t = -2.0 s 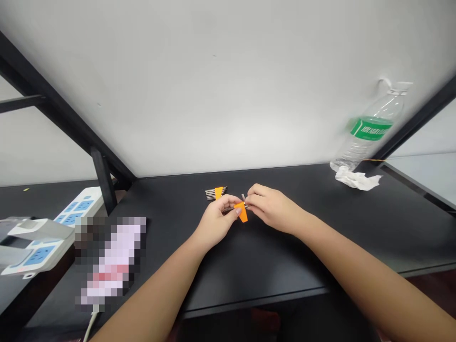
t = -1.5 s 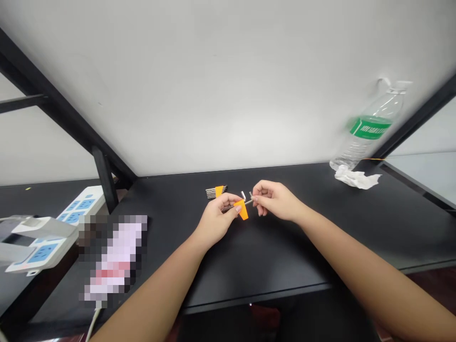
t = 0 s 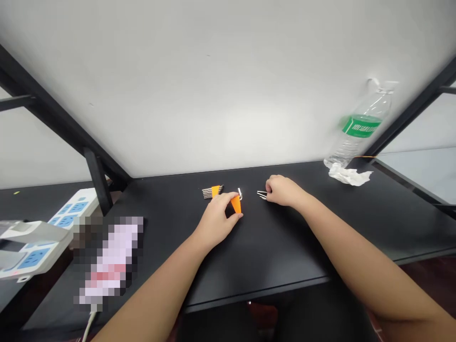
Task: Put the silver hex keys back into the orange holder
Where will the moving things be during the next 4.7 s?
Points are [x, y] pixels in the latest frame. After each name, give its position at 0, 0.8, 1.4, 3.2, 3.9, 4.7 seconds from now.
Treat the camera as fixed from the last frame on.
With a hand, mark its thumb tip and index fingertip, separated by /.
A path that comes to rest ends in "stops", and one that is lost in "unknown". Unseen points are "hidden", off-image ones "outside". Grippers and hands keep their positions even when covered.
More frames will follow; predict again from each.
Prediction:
silver hex key: [264, 197] [247, 199] [245, 203] hidden hidden hidden
silver hex key: hidden hidden hidden [266, 194] [253, 186] [258, 192]
right hand: [271, 195]/[270, 194] [256, 202]/[254, 205] [243, 206]/[248, 195] [279, 196]/[274, 197] [260, 195]/[259, 194] [269, 195]/[263, 195]

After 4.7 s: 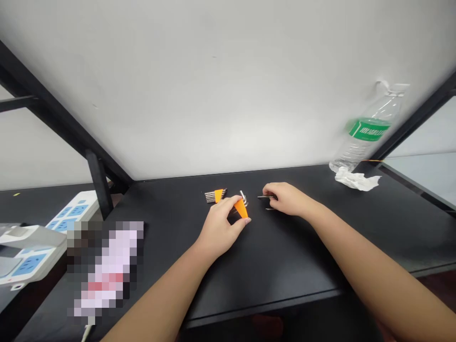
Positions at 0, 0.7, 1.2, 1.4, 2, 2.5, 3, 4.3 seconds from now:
orange hex key holder: [241, 209] [239, 207] [237, 205] [237, 205] [240, 208] [239, 205] [236, 202] [234, 202]
silver hex key: [271, 209] [271, 209] [251, 201] [249, 202] hidden hidden hidden hidden
silver hex key: [264, 197] [261, 189] [254, 187] [254, 187] [255, 187] [260, 190] [248, 200] hidden
left hand: [247, 218]/[243, 199] [246, 217]/[242, 199] [244, 214]/[239, 196] [244, 214]/[239, 196] [247, 217]/[243, 200] [245, 215]/[242, 197] [244, 212]/[237, 195] [243, 211]/[235, 195]
right hand: [275, 199]/[268, 199] [269, 194]/[266, 201] [262, 199]/[256, 203] [264, 199]/[255, 205] [259, 195]/[252, 192] [270, 196]/[264, 194] [250, 199]/[252, 198] [267, 196]/[267, 199]

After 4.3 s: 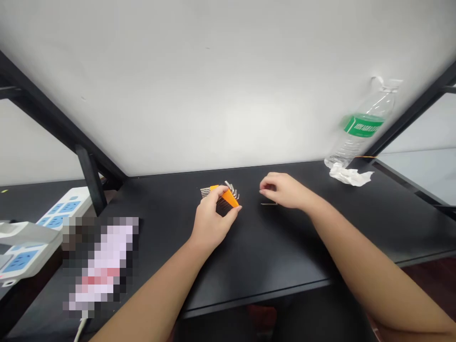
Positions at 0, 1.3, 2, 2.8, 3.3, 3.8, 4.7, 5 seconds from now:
thin silver hex key: [269, 203] [266, 208] [245, 205] [241, 195] [234, 198] hidden hidden hidden
thin silver hex key: hidden hidden hidden hidden hidden [268, 210] [241, 207] [241, 209]
right hand: [262, 192]/[262, 195] [274, 207]/[274, 211] [253, 208]/[251, 212] [252, 194]/[240, 191] [243, 206]/[227, 198] [281, 211]/[279, 213] [250, 213]/[249, 211] [246, 213]/[248, 212]

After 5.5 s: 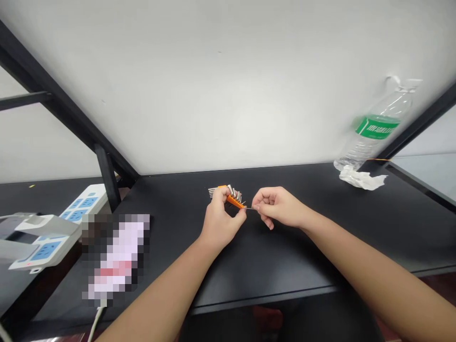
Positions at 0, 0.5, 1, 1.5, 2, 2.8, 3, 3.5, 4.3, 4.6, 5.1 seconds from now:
orange hex key holder: [235, 202] [235, 201] [236, 203] [239, 204] [236, 204] [240, 205] [241, 205] [238, 203] [248, 213] stops
left hand: [243, 208]/[235, 195] [243, 208]/[236, 195] [243, 209]/[238, 197] [244, 211]/[239, 200] [242, 210]/[237, 198] [247, 212]/[241, 199] [248, 213]/[241, 198] [247, 212]/[241, 194] [255, 224]/[249, 194] [255, 223]/[249, 193] [254, 217]/[246, 187]
right hand: [255, 210]/[256, 210] [255, 207]/[257, 208] [254, 206]/[257, 208] [255, 213]/[255, 212] [255, 208]/[257, 210] [248, 203]/[251, 207] [250, 202]/[244, 201] [251, 208]/[237, 202] [254, 200]/[250, 203] [259, 205]/[247, 207] [252, 217]/[240, 209]

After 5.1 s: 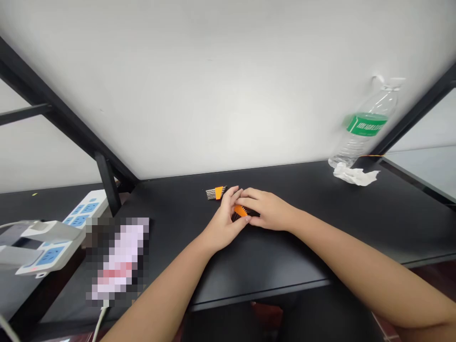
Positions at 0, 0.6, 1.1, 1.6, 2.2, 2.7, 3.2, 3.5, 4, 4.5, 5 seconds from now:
orange hex key holder: [241, 211] [269, 189] [278, 180] stops
orange hex key holder: [219, 193] [220, 192] [225, 198] [236, 207] [235, 210] [241, 210] [233, 206] [234, 205] [237, 207] [233, 210] [233, 209]
large silver hex key: hidden hidden hidden [242, 200] [254, 200] [254, 203] [254, 207] stops
left hand: [249, 217]/[240, 188] [219, 201]/[221, 182] [223, 205]/[229, 193] [240, 216]/[237, 202] [237, 218]/[235, 206] [243, 219]/[239, 205] [236, 214]/[232, 203] [238, 214]/[234, 202] [240, 216]/[238, 202] [237, 218]/[236, 204] [236, 217]/[235, 207]
right hand: [248, 217]/[235, 209] [270, 190]/[264, 187] [271, 182]/[267, 179] [248, 203]/[242, 204] [262, 195]/[257, 193] [254, 208]/[247, 208] [269, 202]/[265, 203] [264, 201]/[258, 197] [253, 203]/[247, 203] [260, 206]/[255, 203] [263, 202]/[258, 198]

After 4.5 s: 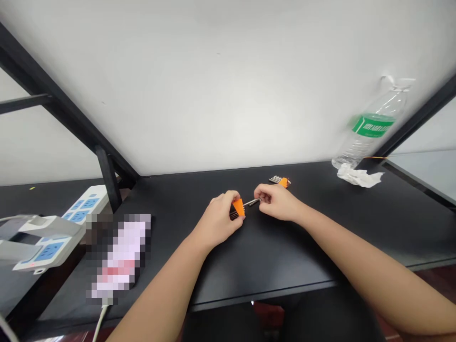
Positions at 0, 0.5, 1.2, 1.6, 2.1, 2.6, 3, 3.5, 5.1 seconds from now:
silver hex key: hidden hidden hidden [250, 207] [250, 204] [257, 207] [259, 201] hidden [257, 200]
thin silver hex key: hidden hidden hidden hidden hidden hidden hidden [250, 209] [258, 201]
right hand: [265, 204]/[260, 201] [267, 200]/[262, 196] [257, 201]/[251, 199] [255, 210]/[254, 214] [262, 208]/[262, 210] [267, 203]/[263, 197] [266, 199]/[261, 194] [251, 211]/[249, 213] [265, 199]/[259, 195]

